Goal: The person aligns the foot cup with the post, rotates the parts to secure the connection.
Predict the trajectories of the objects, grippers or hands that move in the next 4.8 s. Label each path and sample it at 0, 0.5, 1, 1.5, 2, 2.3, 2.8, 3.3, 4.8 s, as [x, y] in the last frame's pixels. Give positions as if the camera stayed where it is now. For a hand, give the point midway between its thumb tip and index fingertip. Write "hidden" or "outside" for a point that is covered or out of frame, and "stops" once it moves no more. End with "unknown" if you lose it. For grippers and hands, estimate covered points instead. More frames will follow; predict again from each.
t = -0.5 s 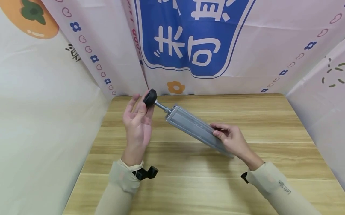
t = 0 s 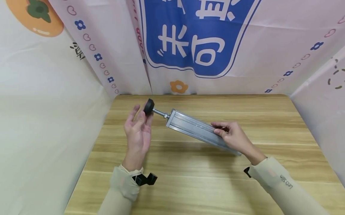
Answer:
aluminum post with black foot cup: [195, 129] [195, 131] [195, 133] [194, 137] [192, 138] [193, 138] [192, 139] stops
left hand: [137, 107] [139, 113] [139, 121] [139, 130] [139, 133] [139, 134] stops
right hand: [207, 128] [207, 129] [204, 129] [203, 131] [200, 132] [200, 133] [198, 133] stops

